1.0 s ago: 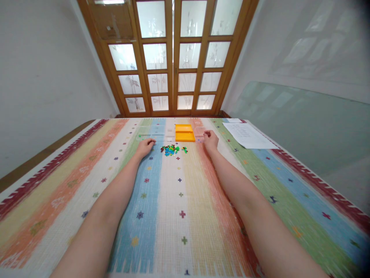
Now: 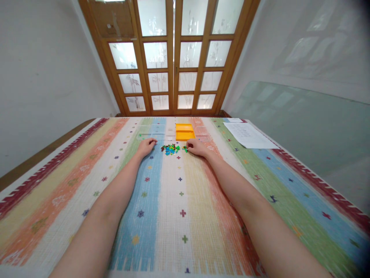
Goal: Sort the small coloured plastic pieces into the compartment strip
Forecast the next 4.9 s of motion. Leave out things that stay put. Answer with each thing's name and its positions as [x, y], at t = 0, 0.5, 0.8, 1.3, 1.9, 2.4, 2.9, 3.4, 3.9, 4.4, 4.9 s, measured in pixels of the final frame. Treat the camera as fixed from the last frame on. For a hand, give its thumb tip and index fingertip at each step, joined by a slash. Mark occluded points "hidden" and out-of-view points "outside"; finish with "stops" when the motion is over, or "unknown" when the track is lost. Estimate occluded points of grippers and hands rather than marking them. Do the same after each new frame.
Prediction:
small green plastic piece: hidden hidden hidden hidden hidden hidden hidden [177, 148] [161, 137] [144, 134] [143, 135]
small pink plastic piece: hidden [186, 147] [190, 138] [205, 134] hidden hidden hidden hidden hidden hidden hidden
small pink plastic piece: hidden hidden hidden hidden hidden hidden [182, 148] [187, 139] [203, 133] hidden hidden
left hand: [154, 143]/[157, 142] [157, 144]/[161, 144] [161, 145]/[164, 146] [173, 149]/[176, 150] [185, 161]/[190, 156] [182, 158]/[184, 158] [183, 158]/[182, 159] [178, 151]/[177, 152] [161, 139]/[163, 138] [145, 134]/[145, 135] [146, 136]/[143, 131]
right hand: [190, 149]/[189, 150] [188, 151]/[188, 151] [191, 142]/[190, 142] [206, 135]/[205, 134] [195, 138]/[193, 137] [184, 148]/[182, 148] [184, 149]/[182, 150] [189, 141]/[186, 141] [204, 134]/[201, 133] [199, 135]/[197, 134] [195, 138]/[192, 137]

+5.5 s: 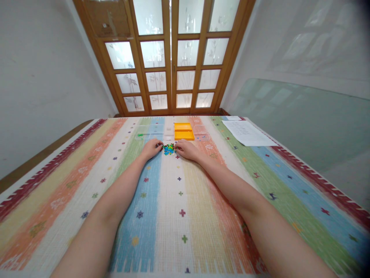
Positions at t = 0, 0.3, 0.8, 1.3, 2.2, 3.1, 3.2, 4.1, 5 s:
left hand: [162, 147]/[164, 146] [163, 148]/[164, 148] [164, 148]/[165, 148] [164, 147]/[164, 148] [169, 148]/[169, 149] [165, 148]/[167, 147] [165, 147]/[167, 146] [165, 148]/[166, 147] [169, 147]/[168, 147]

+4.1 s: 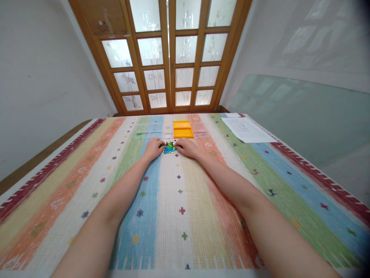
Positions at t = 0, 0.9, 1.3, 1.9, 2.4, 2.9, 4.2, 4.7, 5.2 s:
small pink plastic piece: hidden hidden hidden hidden [173, 148] [187, 135] [200, 132] [198, 133] hidden
left hand: [164, 146]/[165, 146] [168, 146]/[168, 146] [167, 146]/[169, 147] [165, 145]/[165, 146] [156, 141]/[158, 142] [167, 152]/[166, 152] [165, 153]/[164, 155] [164, 157]/[166, 156] [162, 147]/[162, 147]
right hand: [177, 147]/[175, 149] [177, 147]/[175, 149] [176, 148]/[174, 149] [173, 153]/[171, 152] [174, 150]/[173, 151] [188, 136]/[187, 137] [202, 133]/[200, 133] [200, 133]/[198, 134] [200, 134]/[198, 134]

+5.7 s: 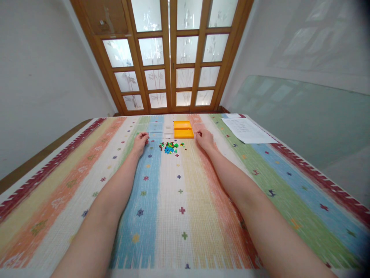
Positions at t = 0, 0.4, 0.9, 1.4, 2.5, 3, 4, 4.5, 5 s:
small pink plastic piece: hidden hidden hidden hidden [174, 149] [183, 137] [206, 129] hidden hidden
left hand: [149, 136]/[148, 135] [139, 134]/[139, 132] [140, 136]/[141, 132] [150, 139]/[152, 137] [156, 142]/[159, 142] [160, 145]/[164, 145] [158, 144]/[162, 144] stops
right hand: [198, 134]/[197, 134] [198, 134]/[196, 134] [197, 134]/[194, 135] [188, 138]/[186, 139] [175, 152]/[174, 153] [184, 138]/[182, 139] [207, 133]/[206, 128] [202, 132]/[199, 130] [194, 134]/[190, 133]

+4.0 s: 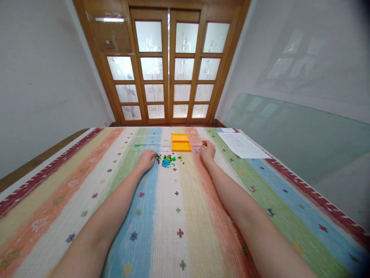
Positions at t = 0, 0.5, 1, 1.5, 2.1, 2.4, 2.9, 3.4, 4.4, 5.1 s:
small green plastic piece: hidden hidden hidden [157, 158] [154, 154] [151, 151] [145, 147] hidden hidden hidden
left hand: [155, 158]/[159, 157] [156, 158]/[158, 158] [156, 157]/[158, 158] [157, 160]/[158, 159] [154, 156]/[155, 157] [151, 154]/[152, 154] [146, 147]/[147, 147] [140, 147]/[139, 143] [151, 155]/[154, 154] [162, 162]/[165, 163]
right hand: [204, 147]/[202, 142] [199, 147]/[196, 144] [191, 148]/[188, 147] [190, 149]/[187, 148] [189, 149]/[186, 149] [188, 150]/[184, 150] [188, 150]/[185, 150] [187, 151]/[183, 151] [177, 161]/[175, 162] [172, 168]/[170, 168]

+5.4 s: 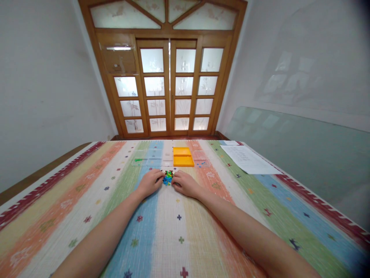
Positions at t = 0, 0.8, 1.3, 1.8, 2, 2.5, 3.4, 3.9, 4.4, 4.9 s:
small green plastic piece: hidden hidden hidden hidden hidden hidden [157, 175] [157, 175] [150, 167] [133, 162]
small pink plastic piece: [172, 180] [193, 163] [200, 158] [203, 160] hidden hidden hidden hidden hidden hidden
left hand: [163, 179]/[166, 179] [163, 179]/[167, 180] [163, 180]/[166, 180] [163, 180]/[166, 180] [160, 178]/[164, 178] [158, 176]/[163, 173] [155, 177]/[158, 177] [156, 177]/[158, 176] [149, 170]/[150, 168] [133, 164]/[134, 162]
right hand: [174, 185]/[172, 186] [194, 165]/[192, 165] [200, 162]/[199, 155] [205, 163]/[201, 161] [197, 165]/[194, 164] [187, 171]/[185, 172] [184, 174]/[183, 175] stops

